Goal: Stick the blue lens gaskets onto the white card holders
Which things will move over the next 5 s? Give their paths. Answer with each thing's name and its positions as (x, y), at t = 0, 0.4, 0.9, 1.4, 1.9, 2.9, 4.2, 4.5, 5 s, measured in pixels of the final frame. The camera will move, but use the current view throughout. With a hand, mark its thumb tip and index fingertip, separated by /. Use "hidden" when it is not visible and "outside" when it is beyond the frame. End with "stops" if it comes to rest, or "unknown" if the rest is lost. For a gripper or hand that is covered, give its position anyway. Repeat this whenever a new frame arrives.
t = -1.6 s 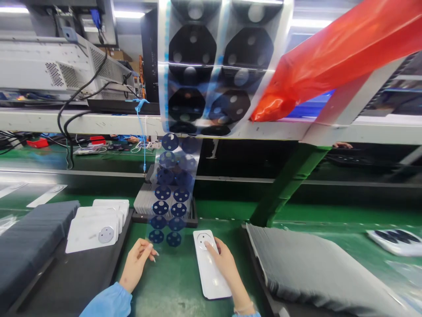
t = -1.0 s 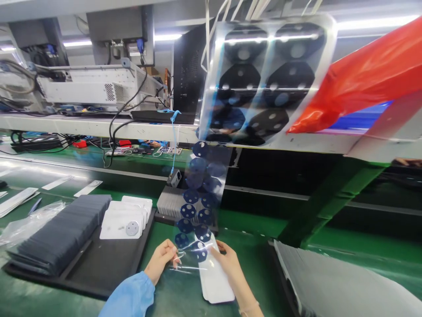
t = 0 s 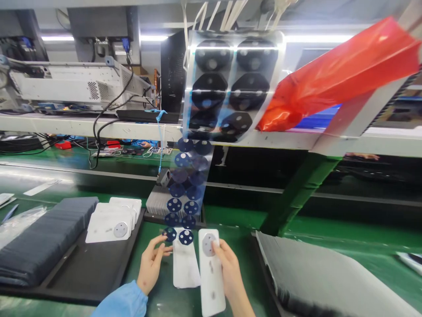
white card holder: (212, 273) (182, 282) (169, 287) (168, 289) (170, 287) (171, 292) (164, 281) (178, 297) (168, 292)
blue lens gasket: (169, 234) (169, 234) (169, 234) (169, 234) (172, 235) (173, 237) (208, 236) (188, 252) (179, 254)
left hand: (163, 244)/(164, 238) (170, 250)/(174, 250) (164, 254)/(163, 265) (166, 255)/(165, 266) (166, 251)/(166, 262) (172, 261)/(174, 270) (160, 250)/(164, 258) (173, 282)/(176, 294) (170, 279)/(170, 293)
right hand: (210, 243)/(208, 245) (182, 256)/(184, 252) (174, 242)/(174, 223) (176, 246)/(177, 237) (179, 252)/(177, 235) (178, 251)/(176, 246) (218, 245)/(215, 243) (196, 265)/(194, 264) (187, 276)/(188, 250)

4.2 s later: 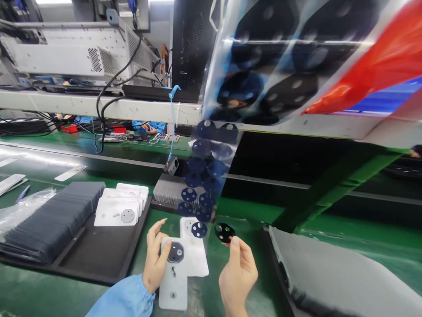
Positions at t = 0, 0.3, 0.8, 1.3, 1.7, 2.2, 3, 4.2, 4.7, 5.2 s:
white card holder: (173, 275) (187, 294) (178, 290) (178, 287) (188, 286) (184, 292) (185, 292) (186, 287) (185, 283) (228, 261)
blue lens gasket: (225, 232) (201, 250) (192, 253) (209, 257) (185, 260) (184, 262) (184, 263) (184, 258) (184, 261) (221, 242)
left hand: (168, 241)/(172, 248) (183, 276)/(186, 288) (181, 275)/(181, 288) (180, 247)/(179, 259) (178, 244)/(184, 245) (179, 245)/(186, 247) (180, 246)/(186, 248) (185, 255)/(183, 244) (177, 261)/(181, 232) (175, 232)/(170, 223)
right hand: (233, 241)/(229, 238) (209, 261)/(206, 260) (199, 273)/(200, 244) (209, 256)/(210, 257) (187, 256)/(189, 258) (184, 257)/(186, 260) (185, 257)/(186, 259) (193, 255)/(191, 242) (184, 267)/(194, 238) (232, 237)/(234, 227)

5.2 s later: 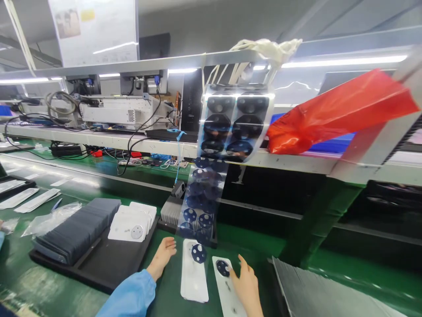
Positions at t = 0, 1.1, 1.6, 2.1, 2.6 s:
stack of white card holders: (194, 272) (184, 268) (170, 259) (120, 241) (127, 242)
left hand: (178, 248)/(174, 240) (181, 260)/(178, 242) (177, 245)/(174, 238) (128, 239)/(130, 228) (130, 253)/(139, 227)

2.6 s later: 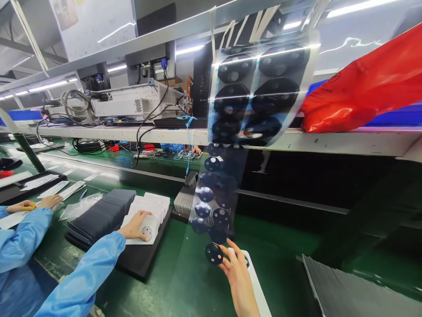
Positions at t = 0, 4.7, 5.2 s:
left hand: (145, 240)/(152, 216) (184, 239)/(183, 228) (205, 244)/(207, 242)

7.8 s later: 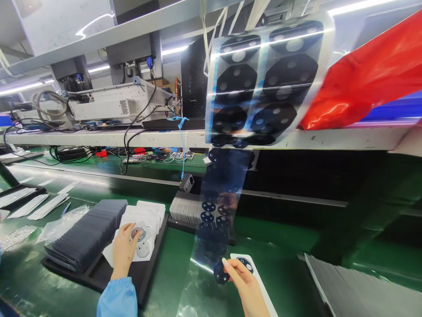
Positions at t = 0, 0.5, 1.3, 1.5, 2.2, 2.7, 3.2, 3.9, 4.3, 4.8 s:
white card holder: (125, 246) (130, 245) (150, 253) (195, 275) (215, 294) (214, 293) (214, 292) (213, 292) (215, 292) (223, 294)
blue lens gasket: (222, 272) (220, 273) (217, 265) (213, 270) (208, 266) (208, 266) (208, 266) (208, 265) (209, 267) (217, 269)
left hand: (138, 231)/(136, 225) (144, 239)/(143, 231) (147, 225)/(139, 222) (185, 241)/(180, 239) (200, 257)/(199, 255) (201, 258)/(199, 256) (202, 258)/(199, 256) (205, 263)/(199, 257) (214, 276)/(202, 256) (209, 272)/(206, 258)
right hand: (224, 261)/(224, 272) (222, 261)/(223, 271) (219, 263)/(221, 262) (215, 265)/(218, 265) (212, 266)/(213, 267) (212, 267)/(214, 268) (212, 266)/(213, 268) (211, 267)/(216, 263) (215, 264)/(216, 274) (226, 261)/(224, 270)

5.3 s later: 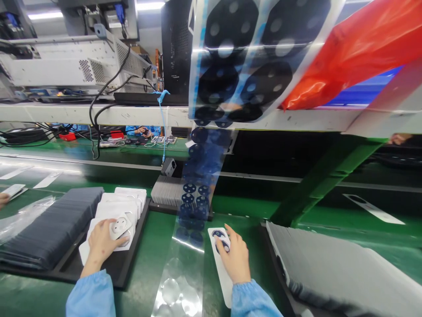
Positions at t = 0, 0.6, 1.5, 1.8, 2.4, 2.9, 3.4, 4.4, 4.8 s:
white card holder: (224, 267) (233, 263) stops
white card holder: (105, 239) (105, 236) (158, 255) (156, 255) (167, 278) (182, 272) (194, 260) (188, 249) (191, 250)
blue lens gasket: hidden (192, 241) (190, 247) (190, 250) (195, 255) (203, 246) (191, 249) stops
left hand: (123, 235)/(114, 222) (126, 224)/(106, 213) (167, 247)/(175, 239) (168, 235)/(172, 230) (172, 251)/(183, 249) (186, 246)/(179, 243) (186, 242)/(189, 242) (186, 245)/(190, 242) (188, 245)/(190, 242)
right hand: (219, 238)/(225, 226) (196, 243)/(194, 233) (195, 245)/(189, 242) (196, 248)/(190, 253) (196, 249)/(199, 254) (206, 244)/(211, 247) (196, 245)/(202, 248) stops

